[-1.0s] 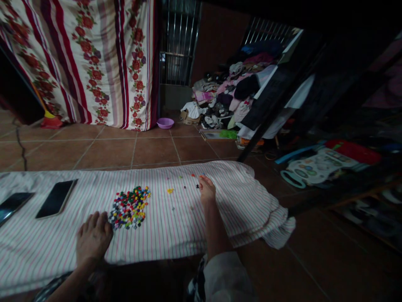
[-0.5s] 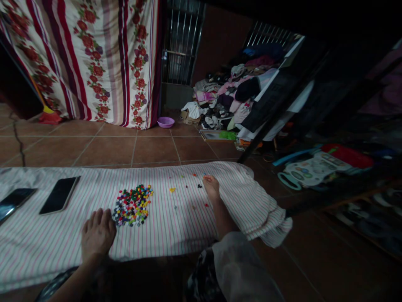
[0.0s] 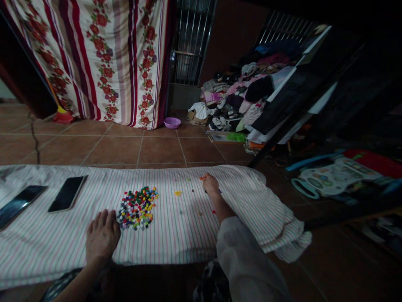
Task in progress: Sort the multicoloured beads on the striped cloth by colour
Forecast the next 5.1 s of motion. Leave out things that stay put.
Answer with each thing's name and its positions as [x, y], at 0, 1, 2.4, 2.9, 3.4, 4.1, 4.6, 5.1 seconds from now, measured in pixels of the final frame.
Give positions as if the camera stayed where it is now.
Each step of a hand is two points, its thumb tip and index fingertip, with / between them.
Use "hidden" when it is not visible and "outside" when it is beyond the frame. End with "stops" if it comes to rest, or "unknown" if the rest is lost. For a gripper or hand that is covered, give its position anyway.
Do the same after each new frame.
light green bead: hidden hidden hidden hidden [145, 218] [169, 192] [190, 179] [190, 180]

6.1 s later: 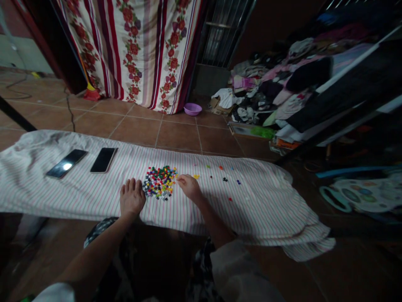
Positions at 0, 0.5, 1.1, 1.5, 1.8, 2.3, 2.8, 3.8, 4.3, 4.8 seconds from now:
black bead: hidden hidden hidden hidden [176, 196] [206, 183] [208, 183] [230, 178] [227, 179] [227, 180]
right hand: [180, 182]/[176, 182] [170, 196]/[166, 195] [167, 201]/[164, 200] [171, 202]/[166, 199] [179, 201]/[173, 198] [207, 187]/[202, 184] [209, 184]/[205, 180] [232, 182]/[226, 177] [230, 182]/[223, 177] [229, 182]/[223, 176]

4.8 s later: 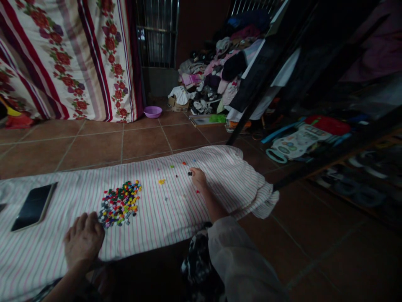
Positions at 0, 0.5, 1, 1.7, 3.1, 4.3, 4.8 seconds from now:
black bead: hidden hidden hidden hidden hidden [131, 194] [163, 171]
right hand: [194, 174]/[188, 170] [194, 175]/[188, 169] [156, 185]/[150, 181] [138, 197]/[133, 197] [136, 194]/[130, 196] [134, 196]/[129, 197] [166, 174]/[159, 171]

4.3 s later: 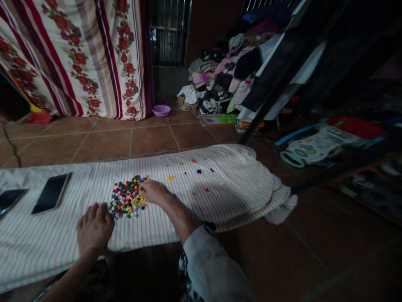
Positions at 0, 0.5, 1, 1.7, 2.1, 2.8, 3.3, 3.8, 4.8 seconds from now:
black bead: [140, 188] [173, 167] [205, 168] [202, 169] [200, 169] stops
right hand: [144, 191]/[138, 191] [175, 170]/[169, 167] [206, 171]/[201, 167] [203, 173]/[198, 166] [203, 173]/[197, 166] [201, 172]/[195, 164] [202, 170]/[196, 163] [172, 171]/[167, 168] [141, 183]/[136, 184]

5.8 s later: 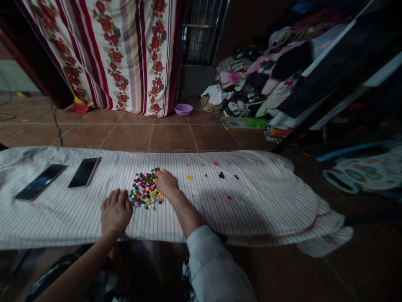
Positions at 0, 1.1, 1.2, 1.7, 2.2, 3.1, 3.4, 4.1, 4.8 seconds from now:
brown bead: hidden hidden hidden hidden [153, 174] [203, 170] [206, 173] [205, 173] hidden
right hand: [157, 178]/[156, 177] [157, 179]/[154, 179] [157, 179]/[153, 179] [155, 179]/[153, 179] [156, 179]/[153, 178] [206, 171]/[201, 169] [207, 177]/[205, 173] [208, 177]/[203, 174] [204, 171]/[199, 170]

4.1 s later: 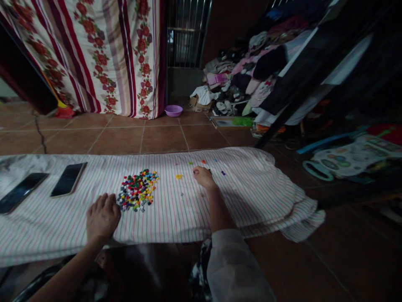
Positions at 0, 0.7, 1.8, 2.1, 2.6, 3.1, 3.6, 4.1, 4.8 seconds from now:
orange bead: hidden hidden hidden hidden [153, 185] [169, 170] [210, 163] [206, 162] [206, 163]
right hand: [197, 175]/[192, 173] [193, 169]/[189, 169] [155, 189]/[152, 189] [155, 186]/[152, 187] [154, 186]/[152, 187] [170, 172]/[167, 172] [209, 164]/[207, 162] [209, 164]/[206, 163] [211, 167]/[206, 165]

